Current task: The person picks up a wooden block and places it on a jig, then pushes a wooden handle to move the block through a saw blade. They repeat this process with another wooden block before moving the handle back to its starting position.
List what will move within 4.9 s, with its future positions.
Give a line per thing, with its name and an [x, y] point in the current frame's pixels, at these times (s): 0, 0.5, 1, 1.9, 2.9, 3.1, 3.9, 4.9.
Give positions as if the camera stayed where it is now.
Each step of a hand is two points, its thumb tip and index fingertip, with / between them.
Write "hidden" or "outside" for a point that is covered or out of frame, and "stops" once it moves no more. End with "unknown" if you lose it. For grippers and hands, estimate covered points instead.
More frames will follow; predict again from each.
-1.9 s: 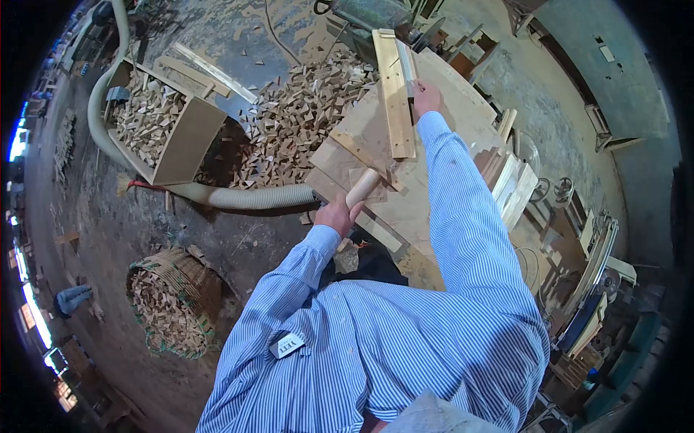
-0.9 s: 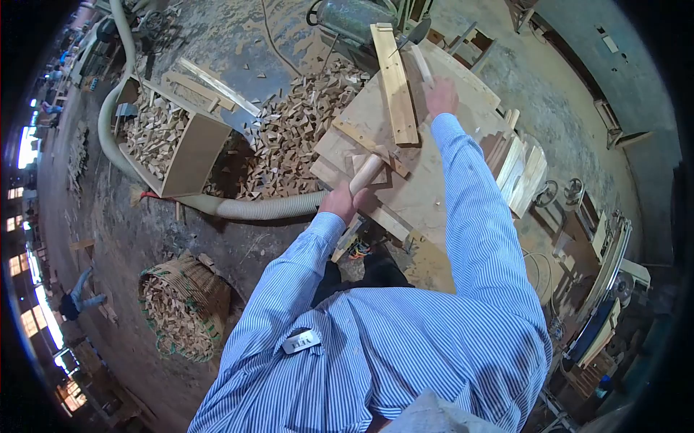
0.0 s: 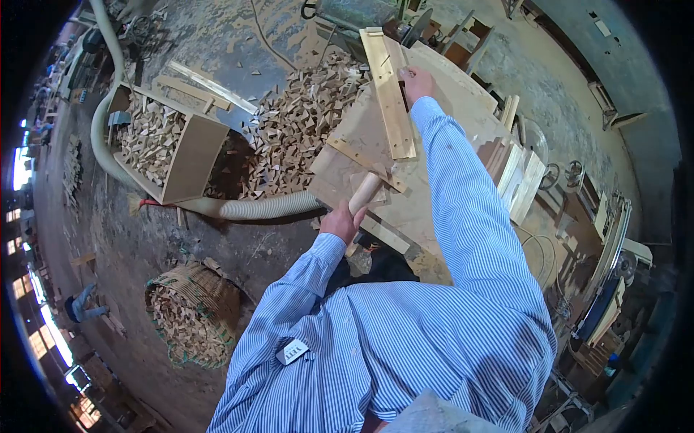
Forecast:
wooden sliding jig with round push handle: [369, 187] [387, 157] [386, 161] [368, 187] [386, 160] [377, 171] [354, 207] [356, 207]
pale wooden block: [397, 58] [414, 45] [424, 52] [396, 52] [433, 53] [428, 58] [263, 146] hidden
wide pale wooden block: [528, 186] [528, 186] [528, 186] [528, 186] [528, 186] [528, 186] [528, 186] [521, 207]
left hand: [365, 210]/[346, 211] [384, 180]/[364, 182] [383, 184]/[363, 185] [365, 210]/[347, 211] [384, 182]/[364, 184] [375, 195]/[357, 194] [355, 227]/[338, 221] [358, 229]/[340, 226]
right hand: [402, 71]/[405, 69] [417, 52]/[420, 50] [425, 63]/[433, 60] [399, 60]/[403, 63] [432, 50]/[437, 48] [437, 62]/[436, 59] [264, 165]/[261, 137] [511, 233]/[511, 234]

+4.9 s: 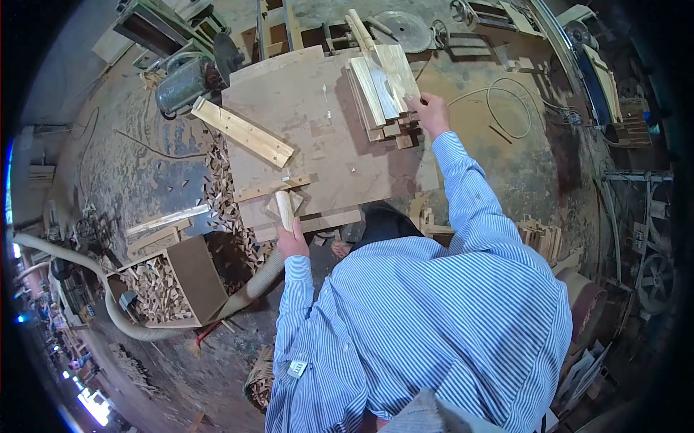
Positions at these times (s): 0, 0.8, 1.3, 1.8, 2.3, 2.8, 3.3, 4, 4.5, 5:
wooden sliding jig with round push handle: [284, 205] [284, 206] [285, 204] [282, 189] [273, 157] [275, 166] [280, 187] [275, 161] [274, 160] [279, 186]
wide pale wooden block: [398, 76] [266, 114] [232, 108] [227, 95] [229, 71] [233, 70] [224, 94] [228, 73] [236, 63] [228, 93]
left hand: [297, 218]/[289, 228] [296, 220]/[287, 231] [296, 219]/[288, 232] [292, 203]/[284, 215] [283, 169]/[276, 184] [287, 179]/[277, 191] [290, 202]/[283, 214] [285, 173]/[277, 188] [284, 173]/[277, 188] [291, 201]/[283, 214]
right hand: [408, 101]/[414, 102] [285, 122]/[287, 115] [244, 114]/[245, 111] [238, 99]/[240, 98] [236, 75]/[240, 75] [249, 78]/[251, 71] [239, 97]/[239, 95] [234, 76]/[236, 74] [245, 70]/[248, 66] [238, 98]/[242, 95]

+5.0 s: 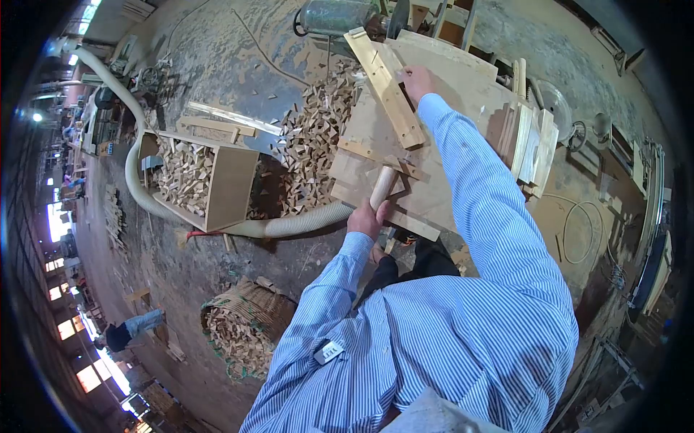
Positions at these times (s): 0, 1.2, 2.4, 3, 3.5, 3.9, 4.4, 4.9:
wooden sliding jig with round push handle: [384, 182] [398, 149] [385, 184] [398, 148] [392, 164] [385, 185] [379, 193] [386, 175]
wide pale wooden block: [390, 60] [404, 36] [384, 48] [398, 28] [409, 40] [390, 62] [375, 51] [382, 40]
left hand: [386, 204]/[369, 208] [400, 169]/[382, 175] [386, 203]/[370, 208] [400, 166]/[383, 172] [392, 186]/[376, 190] [384, 206]/[369, 212] [381, 214]/[366, 217] [389, 196]/[373, 202]
right hand: [398, 72]/[401, 72] [408, 41]/[410, 40] [390, 54]/[394, 56] [400, 31]/[404, 32] [411, 45]/[415, 41] [399, 66]/[405, 68] [382, 53]/[383, 55] [389, 41]/[391, 41]

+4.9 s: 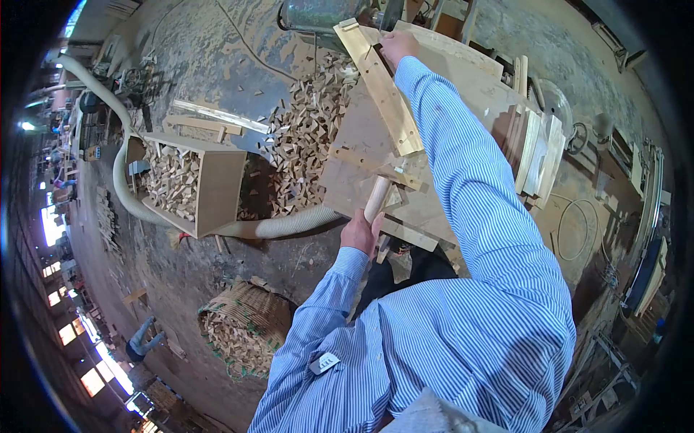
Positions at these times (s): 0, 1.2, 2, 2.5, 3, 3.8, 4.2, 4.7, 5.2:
wooden sliding jig with round push handle: [378, 193] [377, 198] [371, 217] [361, 232] [363, 228] [362, 222] stops
wide pale wooden block: [374, 37] [377, 44] [230, 179] hidden hidden hidden hidden hidden hidden
left hand: [381, 216]/[365, 220] [379, 220]/[363, 220] [364, 255]/[352, 248] [310, 301]/[309, 305] [317, 294]/[319, 288] [349, 285]/[336, 283] [348, 278]/[338, 279] [349, 278]/[336, 272] [347, 280]/[337, 280]
right hand: [382, 38]/[384, 38] [385, 51]/[381, 43] [237, 205]/[222, 171] [317, 282]/[310, 269] [319, 283]/[315, 274] [427, 277]/[428, 261] [435, 278]/[438, 265] stops

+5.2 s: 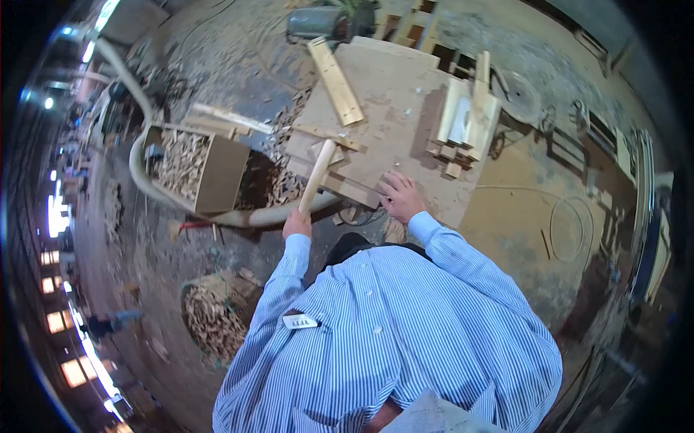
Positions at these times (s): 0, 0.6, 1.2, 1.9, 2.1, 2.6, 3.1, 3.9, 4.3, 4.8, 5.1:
narrow wooden block: [448, 110] [448, 110] [448, 110] [448, 110] [448, 110] [448, 110] [448, 110] [434, 121] [296, 163] [274, 296] [222, 244]
left hand: [307, 214]/[298, 214] [306, 214]/[297, 214] [302, 230]/[293, 231] [293, 280]/[288, 284] [275, 255]/[272, 258] [291, 241]/[286, 243] [292, 210]/[290, 212] [287, 215]/[286, 216] [269, 173]/[284, 171] [259, 292]/[265, 292] [206, 251]/[215, 243]
right hand: [384, 196]/[383, 184] [379, 198]/[378, 183] [372, 198]/[374, 181] [358, 196]/[364, 174] [357, 195]/[366, 174] [392, 158]/[411, 144] [425, 135]/[447, 121] [413, 137]/[414, 136] [294, 183]/[292, 180] [283, 208]/[288, 204] [284, 215]/[289, 210]

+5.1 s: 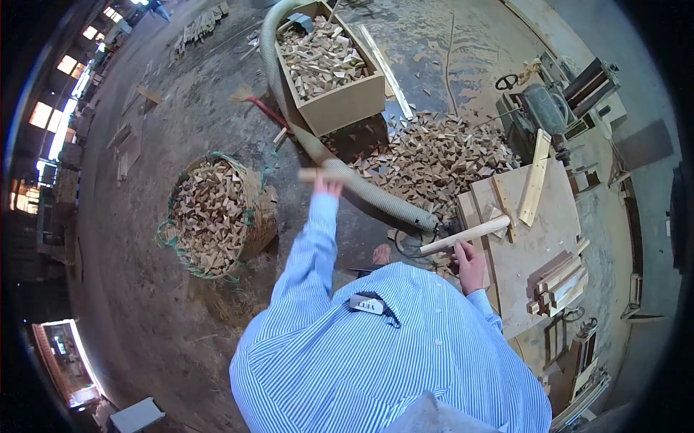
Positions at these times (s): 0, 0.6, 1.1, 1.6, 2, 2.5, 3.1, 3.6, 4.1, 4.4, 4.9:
wooden sliding jig with round push handle: [481, 229] [481, 229] [481, 229] [486, 226] [482, 225] [488, 227] [486, 226] [490, 224] [511, 214] [513, 212] [508, 213]
flat light wooden block: [557, 272] [557, 272] [557, 272] [562, 262] [559, 261] [544, 200] [540, 168] [543, 164] [555, 160] [556, 160] [555, 167]
left hand: [314, 171]/[323, 170] [400, 201]/[396, 201] [453, 238]/[448, 233] [467, 252]/[459, 240] [457, 248]/[447, 242] [466, 248]/[454, 240] [480, 240]/[470, 229] [483, 238]/[475, 227] [504, 229]/[498, 217] [510, 226]/[503, 216] [503, 228]/[496, 218]
right hand: [458, 246]/[457, 242] [477, 272]/[481, 267] [546, 280]/[560, 282] [551, 278]/[563, 278] [557, 274]/[564, 276] [546, 222]/[554, 222] [550, 187]/[549, 189] [553, 183]/[552, 183] [567, 178]/[565, 179] [567, 176]/[566, 178] [565, 185]/[566, 184]

